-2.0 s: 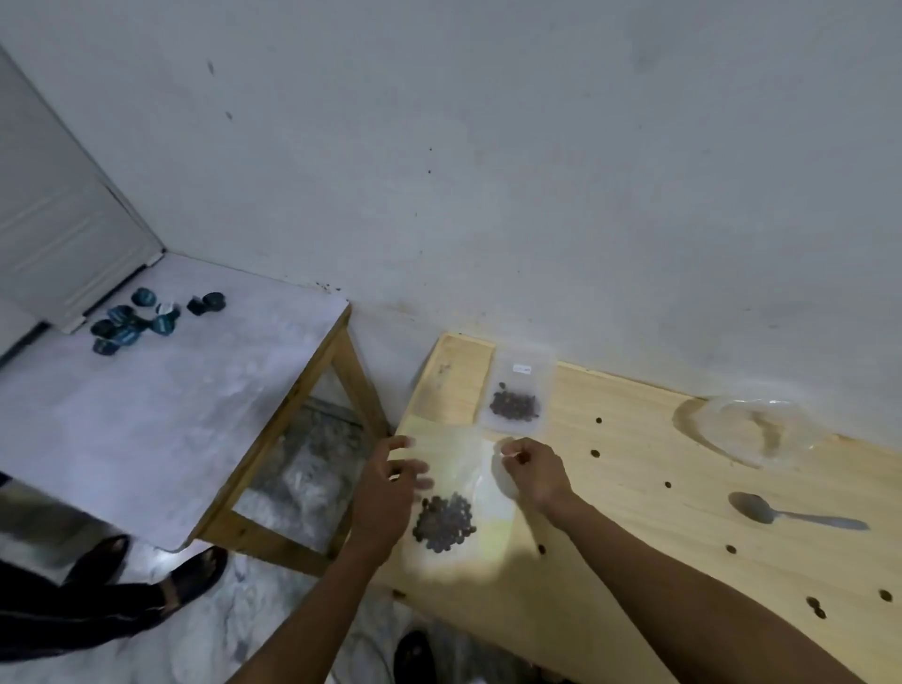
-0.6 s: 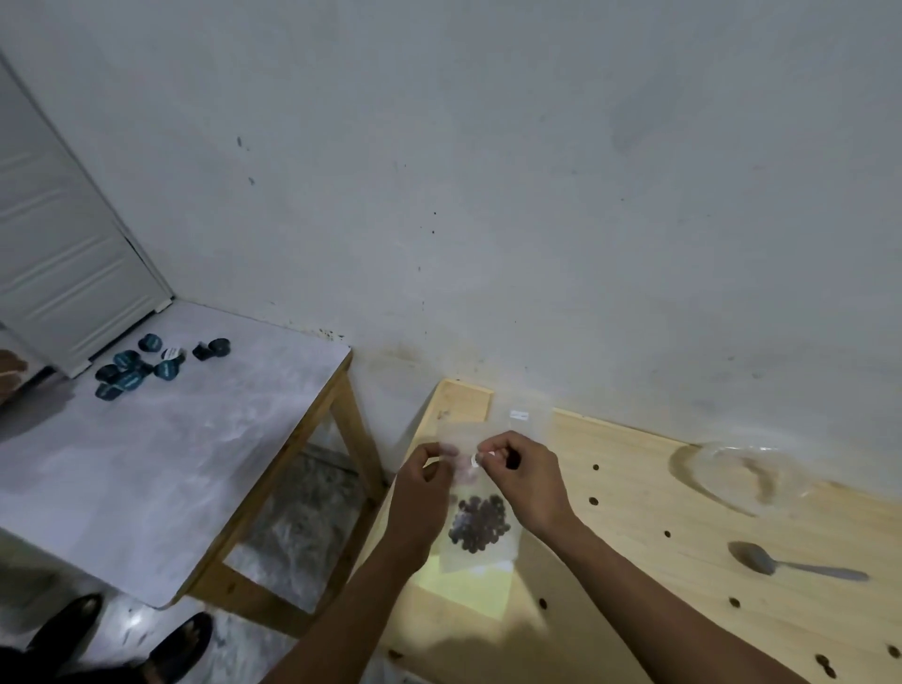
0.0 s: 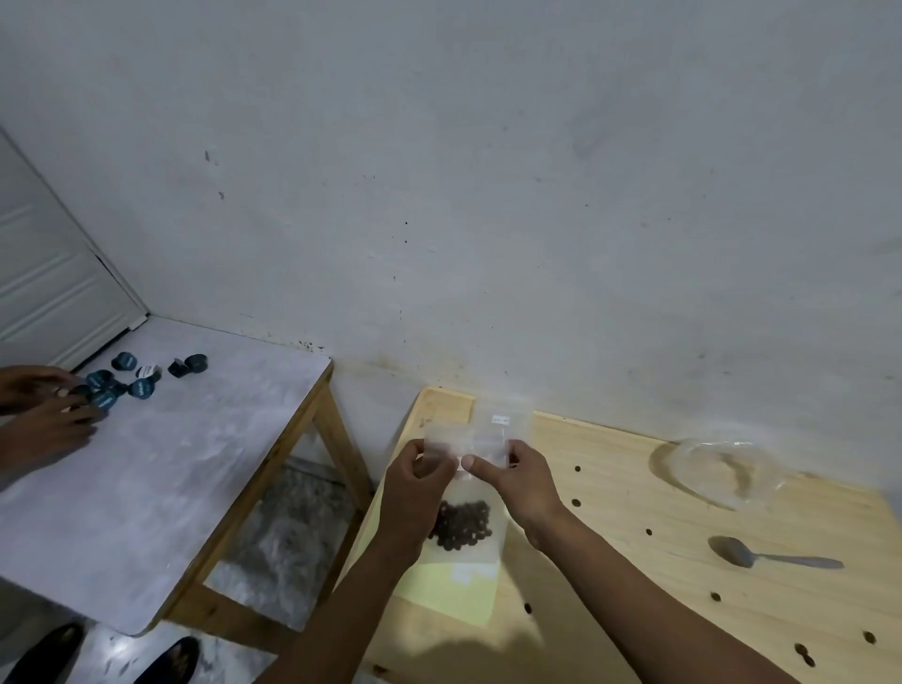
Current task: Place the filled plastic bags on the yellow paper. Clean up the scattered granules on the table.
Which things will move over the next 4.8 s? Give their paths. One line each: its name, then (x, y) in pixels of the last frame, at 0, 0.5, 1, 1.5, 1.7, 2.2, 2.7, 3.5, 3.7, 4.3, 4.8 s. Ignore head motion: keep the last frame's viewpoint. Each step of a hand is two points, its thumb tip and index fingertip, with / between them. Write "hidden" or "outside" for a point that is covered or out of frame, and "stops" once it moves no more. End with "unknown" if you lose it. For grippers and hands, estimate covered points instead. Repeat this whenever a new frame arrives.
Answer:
clear pouch of coffee beans: (462, 498) (479, 474) (504, 449) (499, 437) stops
small white label: (459, 463) (486, 442) (507, 426) (506, 412) stops
left hand: (454, 459)/(448, 449) (464, 444)/(456, 434) (476, 456)/(470, 435) (475, 460)/(472, 436) (491, 504)/(507, 498) (534, 565)/(540, 525) (531, 564)/(541, 526) (545, 545)/(552, 516) (581, 548)/(577, 504) (602, 559)/(586, 504) (603, 560)/(586, 505)
right hand: (460, 455)/(482, 457) (511, 510)/(505, 503) (539, 478)/(536, 461) (562, 473)/(558, 451) (592, 481)/(586, 461) (579, 517)/(579, 516) (556, 590)/(548, 592) (589, 609)/(586, 604) (652, 567)/(654, 566) (655, 530)/(649, 529) (651, 534)/(645, 534)

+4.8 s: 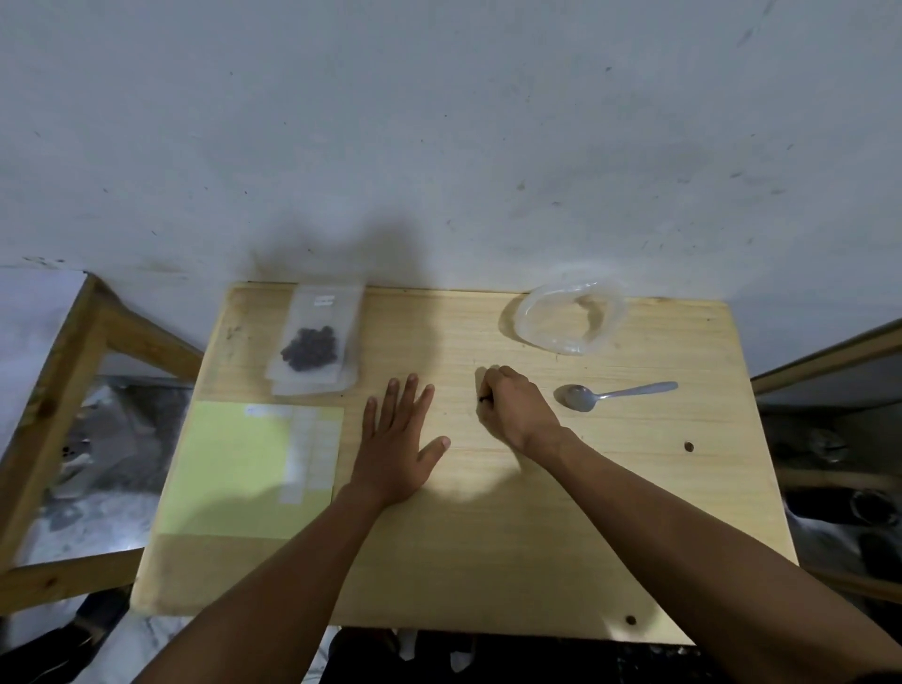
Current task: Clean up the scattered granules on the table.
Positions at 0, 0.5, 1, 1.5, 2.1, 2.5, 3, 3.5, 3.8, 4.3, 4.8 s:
left hand: (444, 440)/(428, 386) (445, 439)/(427, 385) (445, 439)/(427, 386) (450, 435)/(443, 388) (456, 439)/(450, 392) stops
right hand: (494, 401)/(487, 403) (498, 406)/(491, 405) (541, 443)/(534, 435) (600, 472)/(599, 471) (640, 478)/(627, 468) (607, 436)/(597, 443) (563, 450)/(557, 447) (625, 489)/(621, 496) (596, 510)/(606, 510) (684, 474)/(682, 473) (699, 451)/(693, 452)

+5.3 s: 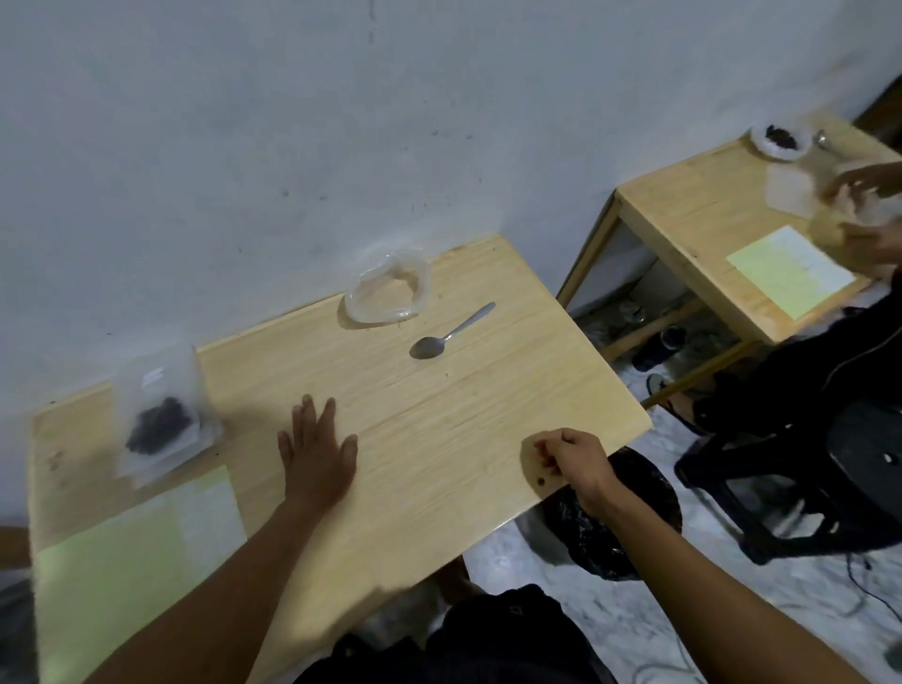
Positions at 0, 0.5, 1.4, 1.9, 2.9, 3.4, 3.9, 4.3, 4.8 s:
empty rolled-down plastic bag: (388, 286) (388, 286) (388, 286) (388, 286) (388, 286) (427, 300) (614, 350) (710, 473) (621, 497)
left hand: (350, 437)/(327, 401) (373, 476)/(353, 437) (508, 448)/(504, 410) (509, 447)/(507, 405) (420, 437)/(412, 392) (422, 439)/(414, 396) (470, 442)/(466, 406) (526, 444)/(526, 405) (519, 449)/(522, 409)
right hand: (545, 442)/(535, 450) (546, 486)/(546, 488) (673, 514)/(667, 511) (697, 460)/(666, 466) (421, 285)/(439, 264) (475, 303)/(472, 292) (648, 381)/(664, 359) (718, 517)/(736, 513) (679, 482)/(699, 489)

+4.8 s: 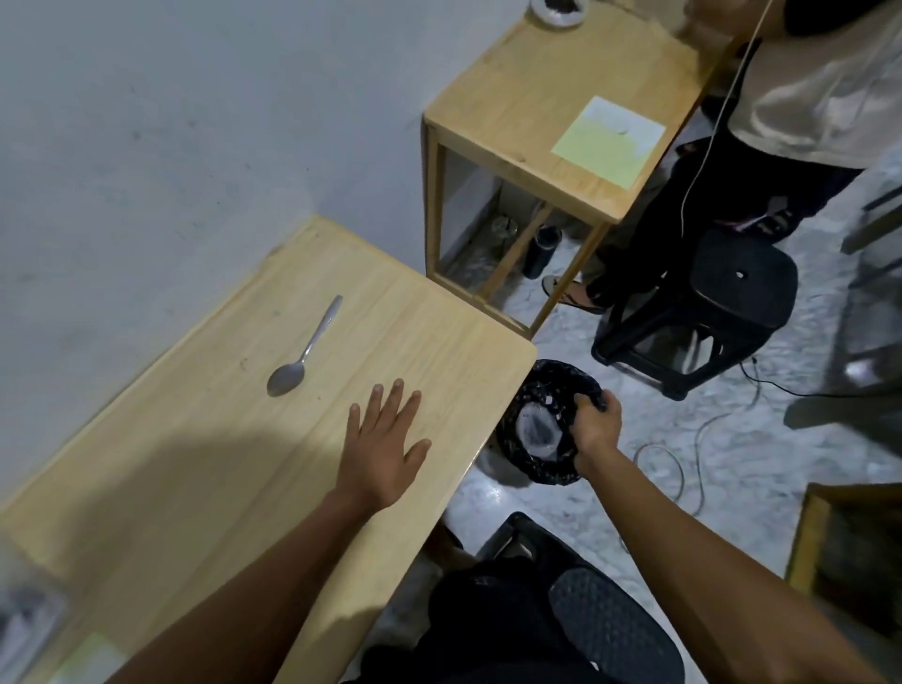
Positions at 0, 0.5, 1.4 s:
metal spoon: (306, 351) (306, 351) (288, 300)
left hand: (423, 440)/(412, 396) (336, 470)/(320, 431) (238, 485)/(182, 471)
right hand: (580, 395)/(600, 391) (377, 335)/(366, 312) (307, 301)/(298, 304)

